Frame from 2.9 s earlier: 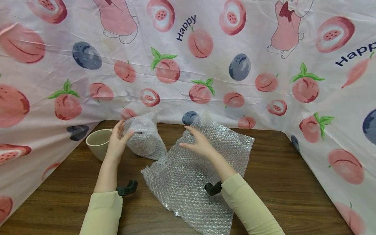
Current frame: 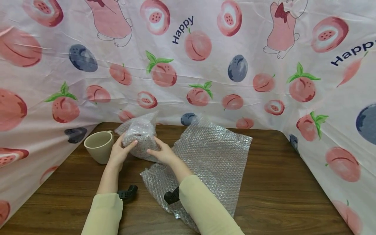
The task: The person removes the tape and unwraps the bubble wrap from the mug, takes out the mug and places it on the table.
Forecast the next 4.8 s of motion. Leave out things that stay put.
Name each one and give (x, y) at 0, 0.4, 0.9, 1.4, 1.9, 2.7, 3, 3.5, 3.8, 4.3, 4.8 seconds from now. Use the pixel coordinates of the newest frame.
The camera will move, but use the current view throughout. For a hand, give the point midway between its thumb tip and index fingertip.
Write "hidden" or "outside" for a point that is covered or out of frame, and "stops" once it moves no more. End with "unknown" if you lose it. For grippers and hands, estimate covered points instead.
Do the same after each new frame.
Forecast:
bubble wrap sheet with tape: (141, 137) (141, 136) (138, 133) (138, 128) (139, 125) (145, 124) (151, 126) (163, 129) (171, 131) (183, 134) (193, 136)
left hand: (127, 135) (126, 135) (125, 131) (123, 125) (125, 122) (131, 123) (137, 122) (148, 124) (156, 126) (168, 130) (177, 134)

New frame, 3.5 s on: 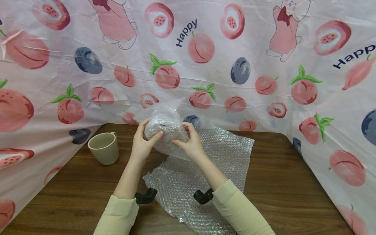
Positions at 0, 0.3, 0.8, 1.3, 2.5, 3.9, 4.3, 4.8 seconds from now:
bubble wrap sheet with tape: (166, 130) (174, 132) (186, 134) (196, 137) (208, 139) (208, 147) stops
left hand: (151, 125) (159, 126) (170, 130) (179, 134) (193, 135) unknown
right hand: (169, 133) (176, 134) (187, 137) (196, 141) (209, 143) (210, 152) (209, 152) (212, 149)

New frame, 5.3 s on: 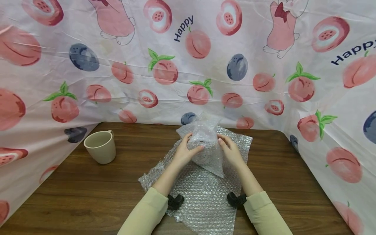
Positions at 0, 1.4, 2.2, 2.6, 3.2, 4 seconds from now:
left hand: (191, 138) (192, 138) (191, 138) (191, 138) (190, 137) (185, 134)

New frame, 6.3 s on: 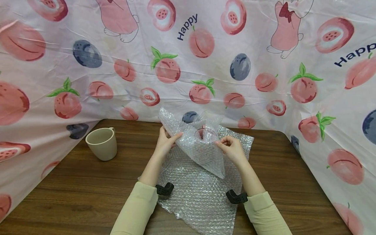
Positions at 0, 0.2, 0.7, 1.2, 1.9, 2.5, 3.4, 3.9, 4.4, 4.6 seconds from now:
bubble wrap sheet with tape: (199, 145) (199, 145) (198, 145) (197, 144) (196, 144) (195, 146) (193, 149) (192, 152) (192, 155) (192, 157)
left hand: (169, 128) (167, 127) (162, 125) (161, 125) (158, 127) (156, 130) (148, 132) (145, 132) (144, 134) (141, 134)
right hand: (211, 143) (211, 143) (211, 142) (211, 142) (208, 145) (206, 154) (196, 174) (191, 182) (189, 193) (189, 195)

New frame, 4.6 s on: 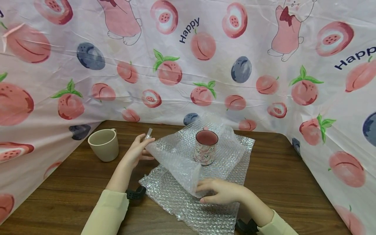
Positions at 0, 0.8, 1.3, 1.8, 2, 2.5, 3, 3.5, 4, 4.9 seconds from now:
bubble wrap sheet with tape: (193, 158) (194, 160) (194, 161) (194, 161) (194, 161) (193, 163) (192, 164) stops
left hand: (143, 136) (141, 140) (144, 138) (151, 144) (156, 148) (163, 156) (164, 165) (164, 173) (163, 177) (163, 176)
right hand: (191, 196) (197, 184) (206, 168) (213, 158) (216, 156) (218, 154) (221, 154) (222, 156) unknown

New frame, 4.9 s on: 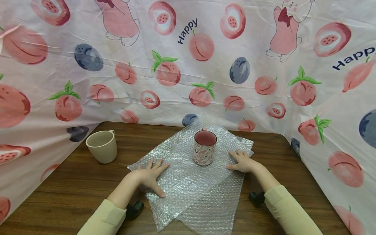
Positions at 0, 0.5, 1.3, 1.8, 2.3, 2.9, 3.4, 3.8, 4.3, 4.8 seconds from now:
right hand: (221, 158) (221, 158) (221, 151) (214, 145) (209, 143) (204, 143) (202, 144) stops

